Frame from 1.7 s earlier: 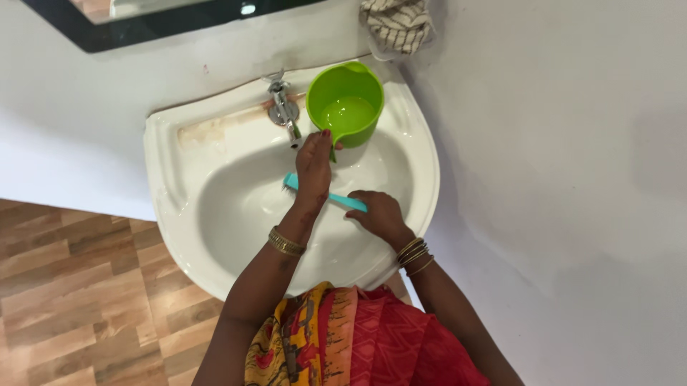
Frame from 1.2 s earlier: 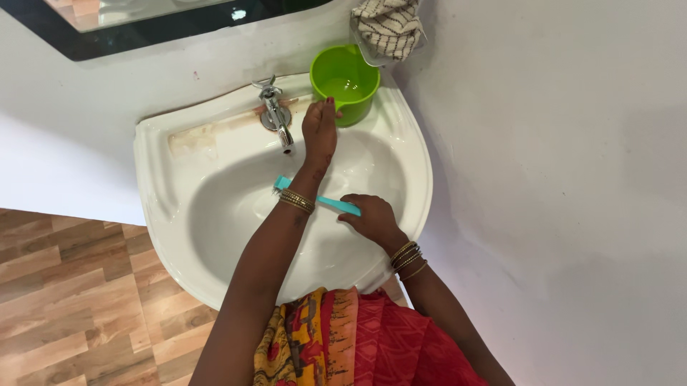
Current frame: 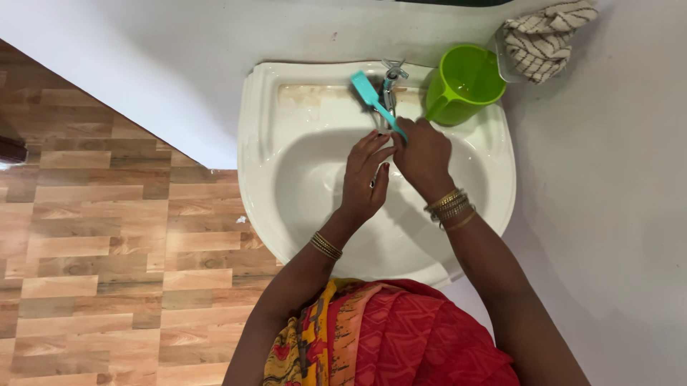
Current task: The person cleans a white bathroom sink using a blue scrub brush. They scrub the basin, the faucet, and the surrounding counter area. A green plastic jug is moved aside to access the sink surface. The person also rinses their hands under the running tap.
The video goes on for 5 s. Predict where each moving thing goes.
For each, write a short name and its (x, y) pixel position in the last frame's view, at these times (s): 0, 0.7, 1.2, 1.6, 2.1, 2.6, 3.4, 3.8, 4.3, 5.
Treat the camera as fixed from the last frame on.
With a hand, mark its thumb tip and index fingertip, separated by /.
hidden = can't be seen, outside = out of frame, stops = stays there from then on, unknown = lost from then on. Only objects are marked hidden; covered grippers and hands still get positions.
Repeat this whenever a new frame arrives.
blue scrub brush: (385, 114) (358, 93) (321, 99) (325, 102) (344, 92) (315, 97) (324, 113) (326, 114) (346, 100) (344, 101)
left hand: (385, 163)/(392, 145) (377, 168)/(382, 148) (373, 162)/(366, 132) (377, 165)/(365, 131) (381, 168)/(374, 135) (384, 170)/(379, 138) (373, 160)/(340, 121) stops
right hand: (392, 136)/(394, 122) (366, 111)/(364, 97) (351, 112)/(347, 98) (350, 115)/(346, 101) (359, 113)/(356, 99) (345, 115)/(342, 101) (351, 130)/(340, 115) (350, 127)/(341, 112) (358, 115)/(349, 103) (362, 113)/(349, 100)

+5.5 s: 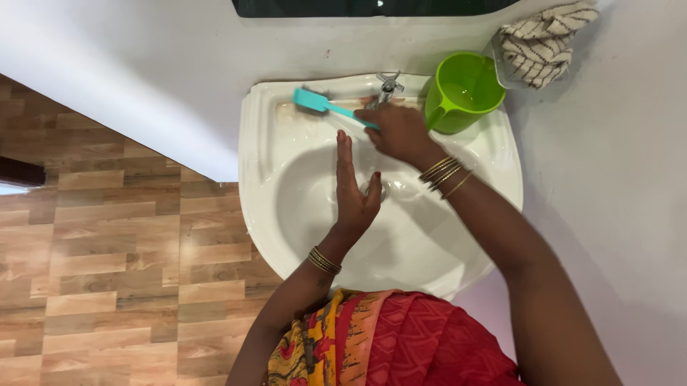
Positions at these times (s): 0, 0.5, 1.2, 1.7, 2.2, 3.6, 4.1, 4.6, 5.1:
blue scrub brush: (342, 112) (336, 118) (316, 123) (353, 118) (299, 122) (329, 147) (352, 143) (371, 136) (365, 125)
left hand: (375, 173)/(342, 137) (364, 175)/(347, 138) (363, 175)/(350, 143) (365, 178)/(353, 145) (362, 181)/(363, 162) (376, 186)/(377, 165) (385, 192)/(380, 157) (392, 193)/(385, 152) (389, 189)/(380, 146)
right hand: (366, 134)/(355, 114) (354, 147)/(348, 126) (338, 150)/(333, 129) (365, 154)/(365, 129) (321, 151)/(314, 129) (351, 177)/(346, 154) (372, 181)/(373, 163) (373, 179)/(380, 169) (368, 168)/(373, 151)

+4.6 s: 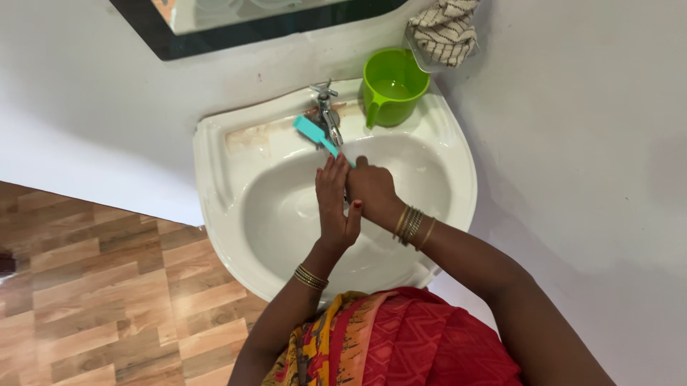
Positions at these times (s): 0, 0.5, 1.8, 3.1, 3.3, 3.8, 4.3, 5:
blue scrub brush: (332, 148) (323, 139) (341, 145) (343, 173) (329, 185) (333, 139) (342, 158) (339, 143)
left hand: (359, 197)/(343, 160) (355, 195)/(337, 156) (329, 201)/(315, 162) (308, 170)/(303, 145) (297, 158)/(300, 135) (305, 159)/(295, 133) (298, 154)/(291, 130) (291, 154)/(298, 136)
right hand: (344, 189)/(348, 177) (336, 179)/(338, 162) (341, 173)/(344, 163) (359, 213)/(356, 182) (357, 220)/(345, 189) (342, 174)/(340, 149) (347, 190)/(346, 170) (358, 190)/(350, 155)

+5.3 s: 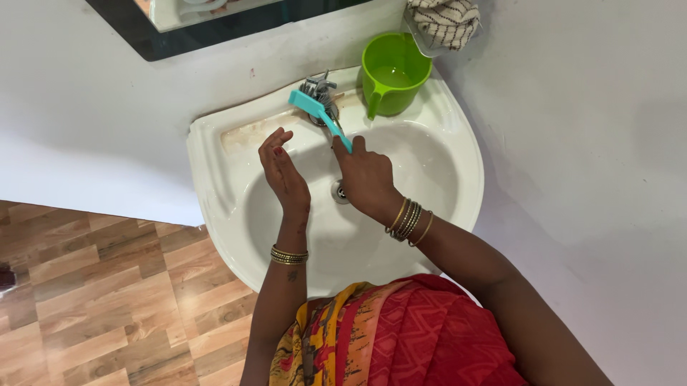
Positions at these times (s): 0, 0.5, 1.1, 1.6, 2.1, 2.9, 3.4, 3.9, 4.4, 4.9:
blue scrub brush: (330, 123) (334, 132) (358, 162) (351, 123) (348, 123) (356, 142) (352, 137) (331, 143) (340, 126) (335, 124)
right hand: (351, 174)/(339, 136) (349, 175)/(341, 148) (384, 207)/(374, 167) (366, 158)/(364, 136) (367, 157)/(363, 132) (373, 175)/(369, 147) (372, 178)/(364, 148) (366, 186)/(347, 152) (369, 175)/(354, 136) (367, 174)/(351, 137)

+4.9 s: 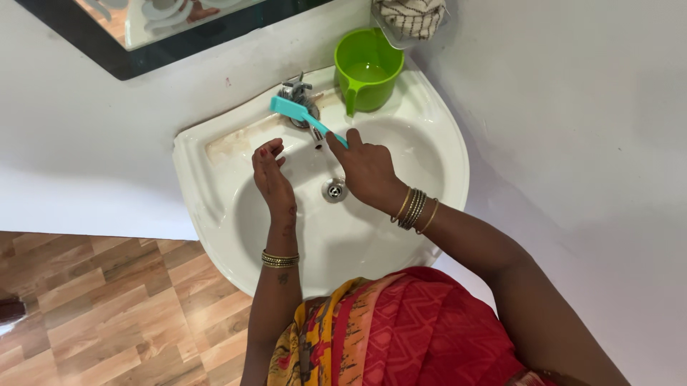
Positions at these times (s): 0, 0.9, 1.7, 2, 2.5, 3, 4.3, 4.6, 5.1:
blue scrub brush: (316, 122) (355, 168) (352, 156) (346, 138) (343, 148) (335, 142) (353, 193) (319, 157) (329, 150)
right hand: (353, 169)/(333, 134) (377, 205)/(368, 177) (375, 191)/(370, 165) (373, 171)/(367, 149) (360, 176)/(356, 153) (346, 180)/(345, 149) (371, 219)/(362, 193) (350, 196)/(332, 172) (354, 175)/(336, 157)

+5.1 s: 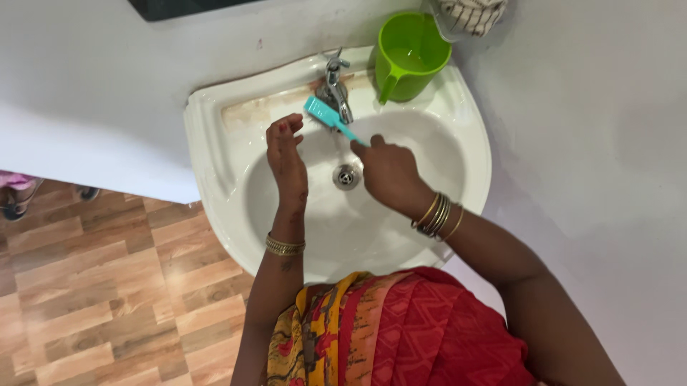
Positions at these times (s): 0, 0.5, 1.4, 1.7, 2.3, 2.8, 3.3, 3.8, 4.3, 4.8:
blue scrub brush: (347, 131) (343, 124) (335, 108) (321, 109) (311, 107) (304, 108) (289, 115) (301, 114) (319, 102) (327, 100)
left hand: (282, 126)/(298, 119) (283, 125)/(299, 118) (284, 128)/(299, 121) (283, 129)/(297, 122) (277, 129)/(292, 119) (276, 129)/(290, 119) (278, 129)/(294, 121) (270, 131)/(285, 122) (256, 131)/(268, 118) (264, 129)/(278, 120)
right hand: (369, 161)/(354, 140) (361, 163)/(349, 139) (350, 167)/(346, 128) (342, 160)/(337, 126) (324, 153)/(323, 118) (322, 150)/(320, 116) (310, 158)/(305, 125) (315, 158)/(312, 122) (326, 161)/(325, 119) (333, 151)/(335, 115)

